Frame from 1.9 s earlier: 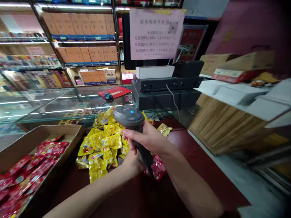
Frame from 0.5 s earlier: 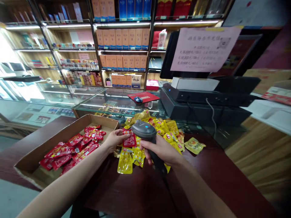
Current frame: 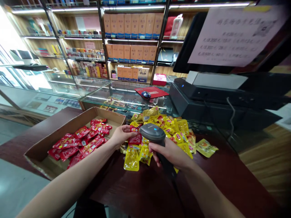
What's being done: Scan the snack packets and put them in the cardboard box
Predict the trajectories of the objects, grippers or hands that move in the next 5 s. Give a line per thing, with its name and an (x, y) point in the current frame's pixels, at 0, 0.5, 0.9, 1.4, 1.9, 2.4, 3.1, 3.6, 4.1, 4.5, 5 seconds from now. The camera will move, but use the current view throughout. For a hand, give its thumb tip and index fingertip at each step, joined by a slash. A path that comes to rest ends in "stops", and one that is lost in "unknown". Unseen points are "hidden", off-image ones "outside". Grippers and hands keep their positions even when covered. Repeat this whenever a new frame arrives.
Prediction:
gray handheld barcode scanner: (157, 142) (158, 141) (159, 141) (150, 154) (133, 143) (107, 139) (162, 136) (158, 138) (154, 129) (153, 135) (153, 136)
red snack packet: (135, 136) (135, 136) (133, 130) (95, 129) (104, 128) hidden hidden hidden hidden hidden hidden
yellow snack packet: hidden hidden hidden hidden hidden hidden (144, 140) (144, 141) (139, 128) (135, 125) (136, 127)
left hand: (139, 133)/(135, 129) (137, 136)/(137, 130) (136, 127)/(132, 123) (95, 133)/(96, 126) (107, 125)/(106, 120) (96, 139)/(99, 136) (147, 143)/(135, 144) (149, 141)/(137, 145) (140, 130)/(138, 128) (137, 128)/(133, 124) (138, 128)/(133, 124)
right hand: (147, 144)/(151, 150) (148, 143)/(152, 150) (148, 143)/(152, 149) (139, 157)/(144, 162) (120, 148)/(123, 149) (97, 143)/(98, 132) (152, 141)/(153, 136) (152, 142)/(152, 138) (145, 130)/(146, 127) (144, 138)/(147, 138) (145, 139)/(150, 143)

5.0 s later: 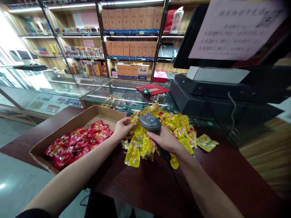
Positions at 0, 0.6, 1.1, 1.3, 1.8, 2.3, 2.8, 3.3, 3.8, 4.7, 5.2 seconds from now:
gray handheld barcode scanner: (154, 131) (155, 131) (155, 131) (155, 132) (158, 131) (171, 126) (170, 126) (167, 126) (157, 132) (155, 131) (155, 135)
yellow snack packet: (137, 124) (137, 123) (134, 118) (118, 109) (105, 122) stops
yellow snack packet: hidden hidden hidden hidden hidden hidden (137, 128) (135, 128) (135, 126) (135, 125) (115, 107)
left hand: (139, 124)/(134, 121) (139, 125)/(135, 120) (135, 119)/(132, 115) (120, 111)/(117, 107) (105, 107)/(102, 105) (144, 124)/(144, 120) (141, 137)/(148, 127) (135, 133)/(134, 129) (141, 128)/(136, 124) (141, 127)/(137, 123) (116, 108)/(113, 104)
right hand: (146, 134)/(152, 138) (146, 134)/(152, 138) (146, 135)/(148, 135) (145, 135)/(148, 135) (147, 134)/(150, 134) (161, 128)/(161, 130) (160, 128)/(160, 129) (158, 129)/(159, 130) (148, 135)/(153, 137) (148, 135)/(149, 137) (144, 137)/(147, 138)

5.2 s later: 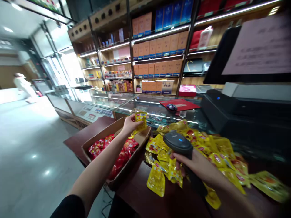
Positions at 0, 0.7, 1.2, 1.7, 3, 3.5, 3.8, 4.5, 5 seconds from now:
gray handheld barcode scanner: (183, 154) (201, 150) (198, 148) (198, 149) (190, 149) (191, 149) (192, 150) (196, 153) (206, 149)
yellow snack packet: (140, 121) (123, 133) stops
yellow snack packet: hidden hidden (169, 155) (166, 140) (165, 138) (167, 139) (165, 136) (123, 137) (123, 137)
left hand: (143, 122)/(140, 118) (164, 136)/(161, 131) (182, 176)/(173, 158) (170, 141)/(167, 139) (171, 141)/(166, 137) (172, 142)/(168, 137) (171, 138)/(165, 133) (129, 122)/(126, 117) (173, 138)/(169, 132)
right hand: (171, 153)/(174, 156) (188, 150)/(189, 152) (188, 150)/(188, 151) (186, 149)/(187, 149) (180, 150)/(184, 155) (180, 148)/(184, 155) (180, 149)/(183, 153) (182, 151)/(186, 155) (191, 148)/(194, 151)

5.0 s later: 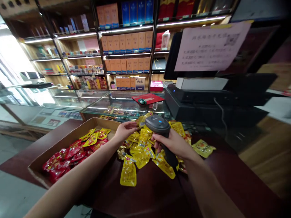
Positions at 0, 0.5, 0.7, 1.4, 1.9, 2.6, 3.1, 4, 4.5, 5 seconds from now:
gray handheld barcode scanner: (161, 134) (172, 127) (178, 125) (156, 138) (155, 139) (155, 139) (152, 142) (156, 137) (151, 141) (150, 140)
yellow snack packet: (142, 158) (145, 157) (145, 158) (135, 133) (135, 133) (122, 122) (116, 125) (104, 131) stops
yellow snack packet: (129, 171) (129, 171) (129, 171) (129, 171) (129, 171) (129, 171) (129, 171) (134, 139) (131, 132) (130, 133)
left hand: (140, 130)/(137, 124) (148, 158)/(149, 146) (147, 159)/(147, 146) (139, 133)/(136, 130) (139, 134)/(136, 130) (127, 122)/(125, 119) (118, 133)/(117, 129) (138, 141)/(132, 136) (134, 133)/(132, 130) (133, 134)/(132, 129)
right hand: (151, 136)/(154, 138) (161, 129)/(164, 132) (166, 127)/(169, 130) (149, 142)/(153, 144) (148, 144)/(152, 143) (146, 143)/(149, 144) (143, 147)/(147, 147) (146, 142)/(150, 144) (142, 146)/(147, 147) (142, 146)/(147, 148)

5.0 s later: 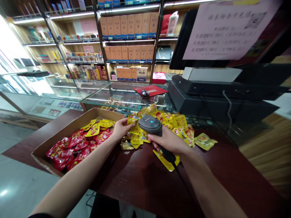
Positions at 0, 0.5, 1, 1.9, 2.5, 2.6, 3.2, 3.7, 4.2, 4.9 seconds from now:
gray handheld barcode scanner: (155, 132) (155, 132) (155, 134) (166, 126) (162, 127) (161, 128) (148, 136) (148, 135) (150, 136) (163, 128)
yellow snack packet: (134, 124) (134, 123) (114, 124) (114, 124) (114, 124) (114, 124) hidden hidden hidden hidden
yellow snack packet: hidden hidden hidden (146, 128) (145, 128) (140, 122) (130, 116) (130, 116) (105, 121) (105, 121)
left hand: (136, 125)/(135, 121) (136, 124)/(135, 120) (114, 109)/(112, 104) (146, 132)/(146, 122) (145, 129)/(143, 127) (142, 125)/(139, 123) (131, 120)/(128, 117) (131, 118)/(127, 116) (102, 104)/(99, 103) (137, 126)/(136, 123)
right hand: (146, 137)/(151, 139) (146, 137)/(151, 138) (146, 139)/(151, 140) (157, 129)/(160, 132) (155, 131)/(157, 134) (153, 132)/(156, 135) (142, 143)/(144, 142) (142, 142)/(145, 142) (141, 142)/(146, 142) (155, 133)/(158, 135)

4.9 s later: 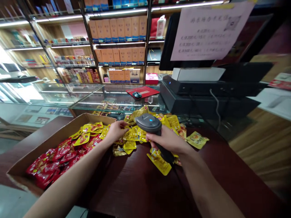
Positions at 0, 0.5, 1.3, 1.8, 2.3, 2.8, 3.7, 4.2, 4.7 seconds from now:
gray handheld barcode scanner: (153, 131) (149, 133) (138, 142) (137, 142) (137, 142) (140, 142) (145, 136) (143, 137) (138, 142)
yellow snack packet: (130, 133) (129, 133) (118, 122) (119, 124) (115, 121) (102, 128) (101, 132) (101, 132) hidden
yellow snack packet: hidden hidden hidden hidden hidden (115, 139) (127, 135) (125, 128) (116, 121)
left hand: (129, 130)/(128, 127) (128, 140)/(128, 125) (119, 116)/(118, 117) (120, 117)/(118, 118) (115, 113)/(113, 114) (97, 112)/(97, 112) (124, 135)/(127, 128) (127, 130)/(126, 128) (121, 120)/(118, 119)
right hand: (145, 138)/(149, 140) (142, 140)/(145, 141) (132, 150)/(136, 150) (132, 151)/(135, 151) (131, 151)/(135, 150) (132, 148)/(137, 148) (138, 142)/(141, 142) (136, 144)/(138, 142) (132, 150)/(136, 149)

